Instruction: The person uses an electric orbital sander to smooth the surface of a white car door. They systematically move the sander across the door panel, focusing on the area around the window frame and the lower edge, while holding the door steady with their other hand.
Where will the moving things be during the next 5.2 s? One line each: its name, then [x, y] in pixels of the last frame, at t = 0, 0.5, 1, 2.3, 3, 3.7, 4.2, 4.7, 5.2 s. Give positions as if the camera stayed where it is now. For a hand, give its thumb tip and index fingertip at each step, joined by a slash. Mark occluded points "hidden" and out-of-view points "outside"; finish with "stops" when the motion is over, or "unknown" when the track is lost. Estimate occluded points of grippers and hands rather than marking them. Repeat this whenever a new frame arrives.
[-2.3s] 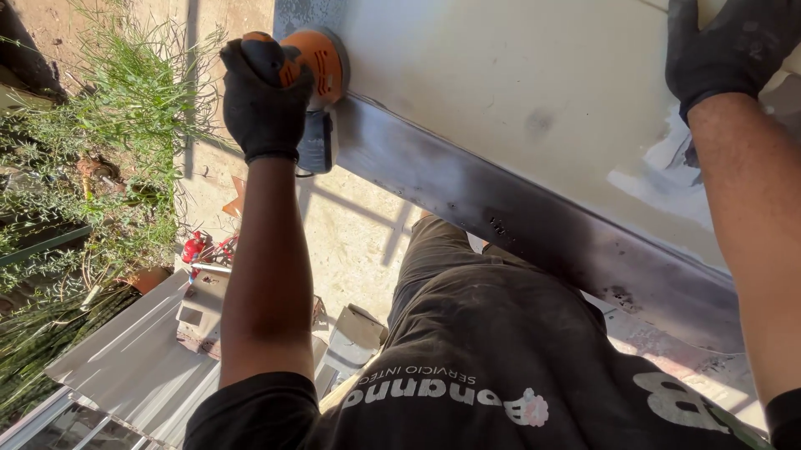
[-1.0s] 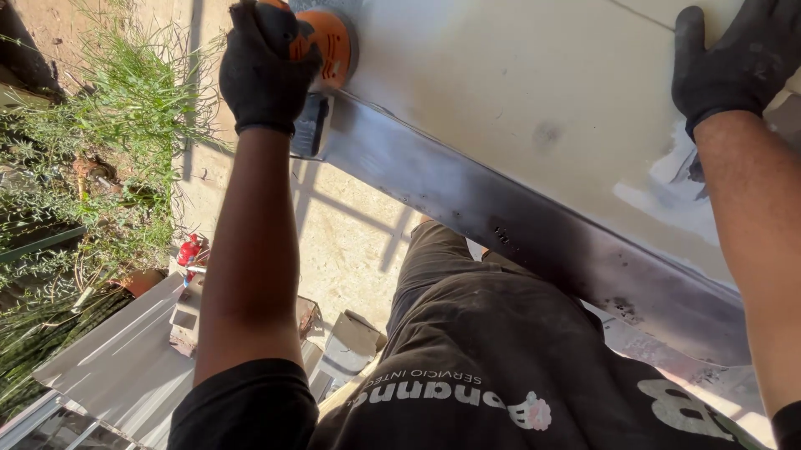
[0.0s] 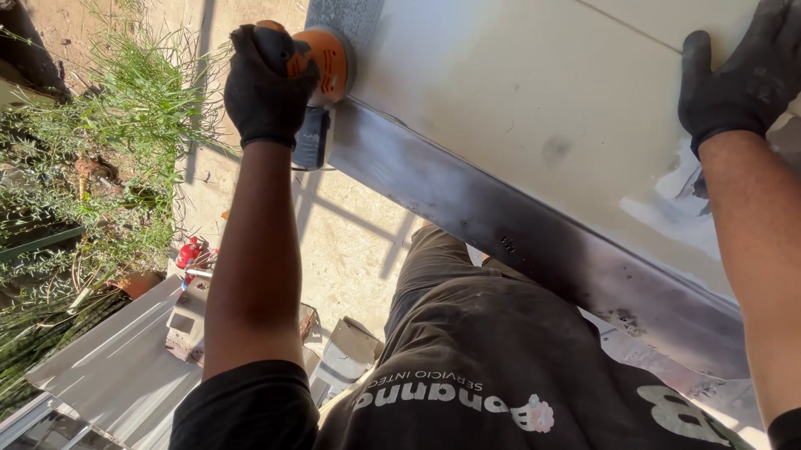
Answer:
orange and black orbital sander: [315, 72] [300, 72] [303, 56] [329, 75] [323, 65] [340, 86] [333, 76] [314, 76] [305, 63]
left hand: [313, 66]/[263, 45] [298, 65]/[249, 47] [302, 43]/[250, 25] [327, 75]/[282, 43] [323, 68]/[273, 34] [338, 79]/[291, 47] [332, 71]/[286, 40] [315, 73]/[270, 48] [308, 54]/[260, 30]

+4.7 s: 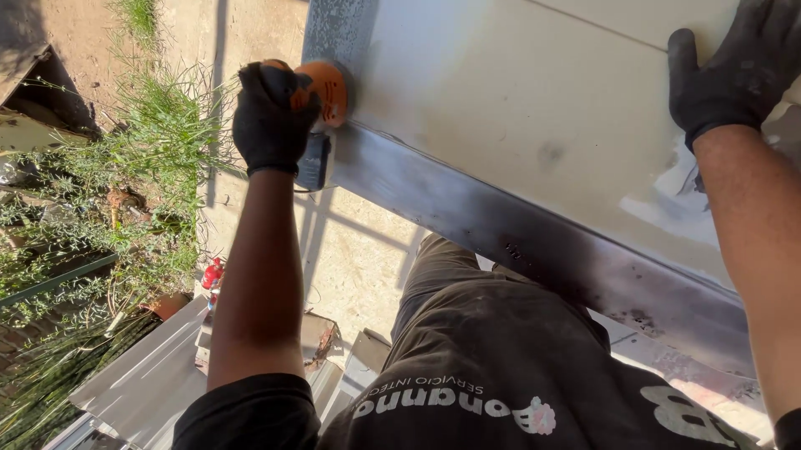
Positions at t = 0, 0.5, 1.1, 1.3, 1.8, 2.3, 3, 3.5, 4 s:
orange and black orbital sander: [315, 101] [307, 90] [314, 86] [349, 109] [341, 102] [336, 95] [319, 102] [330, 108] [338, 103]
left hand: [316, 98]/[273, 79] [308, 81]/[262, 64] [318, 86]/[269, 65] [348, 106]/[303, 77] [338, 98]/[292, 73] [335, 91]/[286, 64] [322, 107]/[276, 84] [329, 105]/[289, 87] [342, 106]/[294, 74]
right hand: [682, 40]/outside [682, 36]/outside [685, 38]/outside [681, 38]/outside [679, 36]/[750, 2] [679, 37]/outside [680, 37]/outside [681, 36]/outside [682, 36]/outside

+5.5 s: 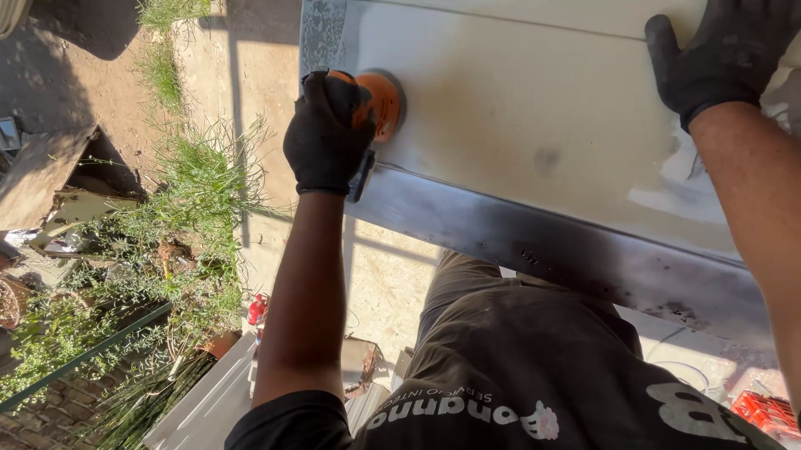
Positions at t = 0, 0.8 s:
orange and black orbital sander: [367, 112] [346, 129]
left hand: [362, 112]/[319, 82] [350, 130]/[306, 118]

